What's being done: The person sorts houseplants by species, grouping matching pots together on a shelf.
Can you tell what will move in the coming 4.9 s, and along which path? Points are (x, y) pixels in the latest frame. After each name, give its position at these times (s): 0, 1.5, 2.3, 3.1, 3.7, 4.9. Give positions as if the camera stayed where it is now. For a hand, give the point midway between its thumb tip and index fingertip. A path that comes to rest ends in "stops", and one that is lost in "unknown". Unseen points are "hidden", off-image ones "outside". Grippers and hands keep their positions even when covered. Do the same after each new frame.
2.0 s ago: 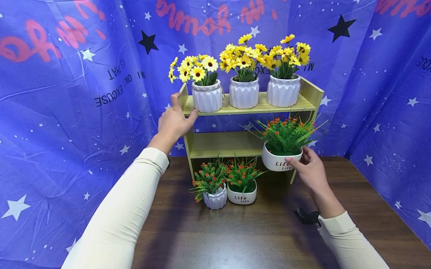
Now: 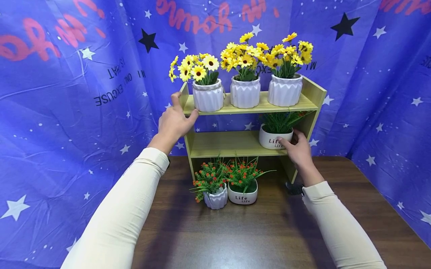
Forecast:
orange-flowered plant in white Life pot: (242, 188) (242, 188) (242, 186) (246, 185) (251, 181) (253, 154)
right hand: (287, 133) (260, 188) (250, 187) (253, 186) (259, 182) (264, 155)

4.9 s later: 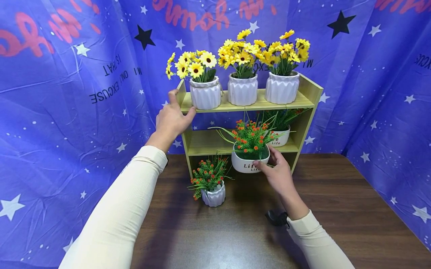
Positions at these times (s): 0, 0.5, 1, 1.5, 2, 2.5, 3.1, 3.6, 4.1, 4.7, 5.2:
orange-flowered plant in white Life pot: (251, 152) (243, 143) (240, 137) (238, 133) stops
right hand: (261, 152) (253, 144) (249, 137) (247, 132) (246, 130) (248, 131) (251, 140) (243, 164) (227, 181) (216, 189) (214, 188)

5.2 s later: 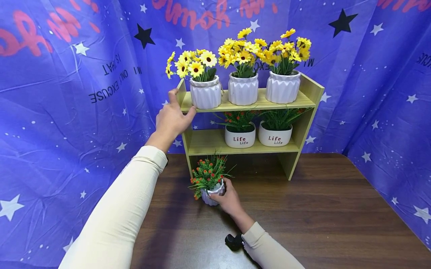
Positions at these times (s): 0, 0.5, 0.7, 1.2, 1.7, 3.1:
orange-flowered plant in ribbed pot: (211, 184) (211, 185) (211, 185) (213, 177) (212, 149) (207, 137)
right hand: (215, 188) (214, 187) (215, 189) (219, 180) (217, 154) (211, 136)

